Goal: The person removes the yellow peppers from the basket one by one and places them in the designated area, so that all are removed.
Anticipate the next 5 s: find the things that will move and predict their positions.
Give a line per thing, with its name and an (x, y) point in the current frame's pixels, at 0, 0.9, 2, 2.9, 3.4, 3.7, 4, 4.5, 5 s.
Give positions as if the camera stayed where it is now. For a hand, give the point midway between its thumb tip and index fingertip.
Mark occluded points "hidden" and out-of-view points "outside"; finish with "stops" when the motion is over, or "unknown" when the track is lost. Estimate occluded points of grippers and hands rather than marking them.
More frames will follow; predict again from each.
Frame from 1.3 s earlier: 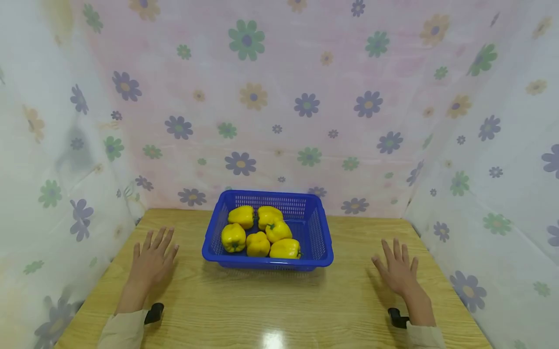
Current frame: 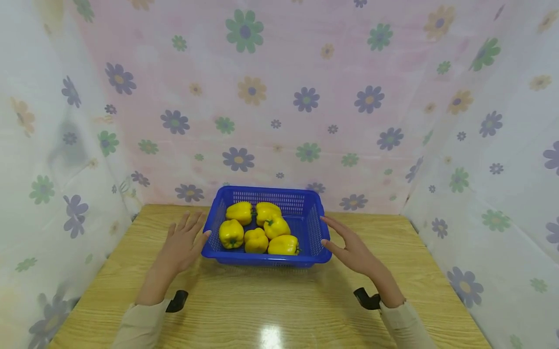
left hand: (211, 224) (223, 226) (223, 227) unknown
right hand: (327, 230) (292, 210) (281, 221) (280, 220) (284, 221) stops

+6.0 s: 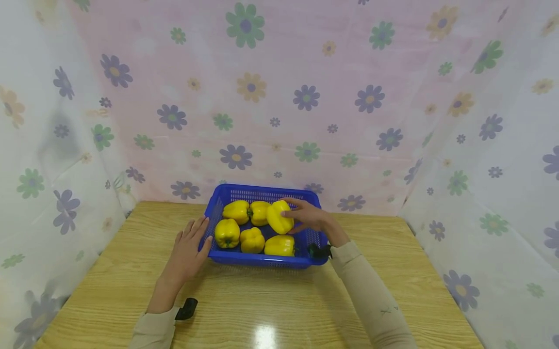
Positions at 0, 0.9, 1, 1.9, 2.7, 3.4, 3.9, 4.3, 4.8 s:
yellow bell pepper: (279, 217) (282, 224) (283, 225) (299, 226) (343, 216) (339, 230) (332, 225) (330, 222) (330, 220)
right hand: (285, 208) (289, 215) (290, 215) (309, 217) (355, 210) (347, 224) (340, 219) (340, 215) (338, 214)

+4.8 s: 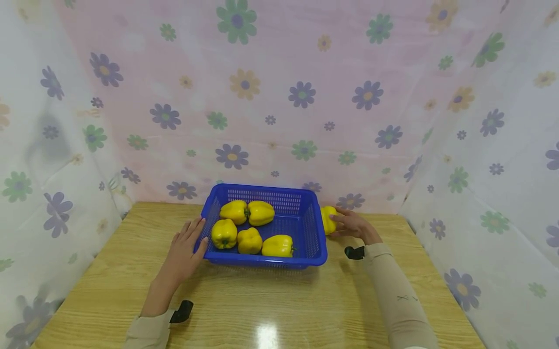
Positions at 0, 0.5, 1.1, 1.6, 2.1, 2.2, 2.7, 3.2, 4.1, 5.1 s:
right hand: (337, 213) (338, 213) (340, 214) (340, 214) (340, 202) (337, 199) (304, 198) (278, 211) (262, 213) (263, 217)

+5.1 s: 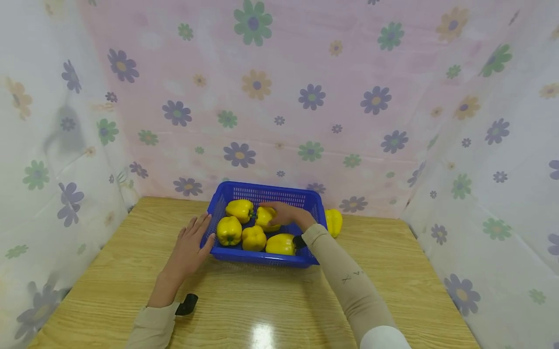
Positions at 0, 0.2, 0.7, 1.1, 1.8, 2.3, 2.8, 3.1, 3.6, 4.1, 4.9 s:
yellow bell pepper: (268, 218) (268, 218) (270, 217) (272, 217) (275, 219) (279, 216) (280, 211) (282, 210) (283, 215) (287, 219) (299, 234)
right hand: (268, 215) (267, 214) (269, 213) (273, 211) (278, 213) (283, 210) (285, 202) (287, 203) (290, 206) (293, 211) (307, 224)

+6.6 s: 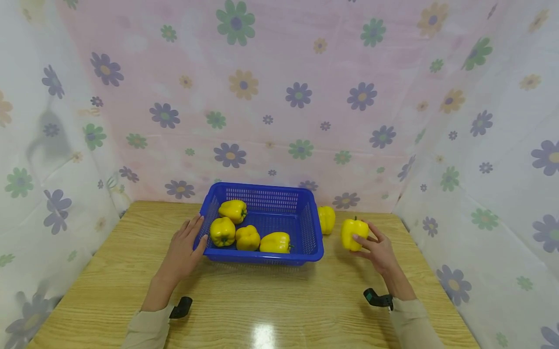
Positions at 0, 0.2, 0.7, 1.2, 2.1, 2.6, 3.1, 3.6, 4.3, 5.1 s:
yellow bell pepper: (355, 235) (355, 233) (352, 227) (348, 223) (344, 221) stops
right hand: (365, 228) (365, 227) (363, 221) (358, 217) (353, 215) (353, 213) (352, 216) (350, 215) (353, 209) (306, 227)

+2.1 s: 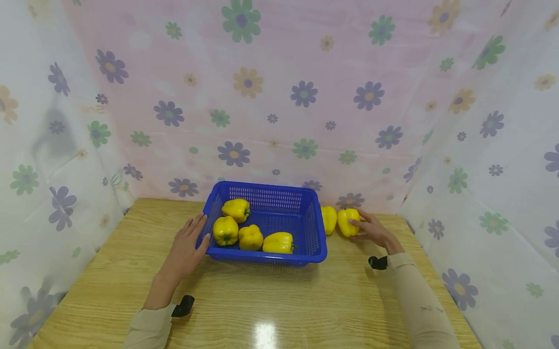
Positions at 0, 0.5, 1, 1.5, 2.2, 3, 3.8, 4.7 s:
right hand: (357, 216) (357, 214) (356, 217) (355, 216) (357, 210) (309, 228) (286, 238) (280, 237)

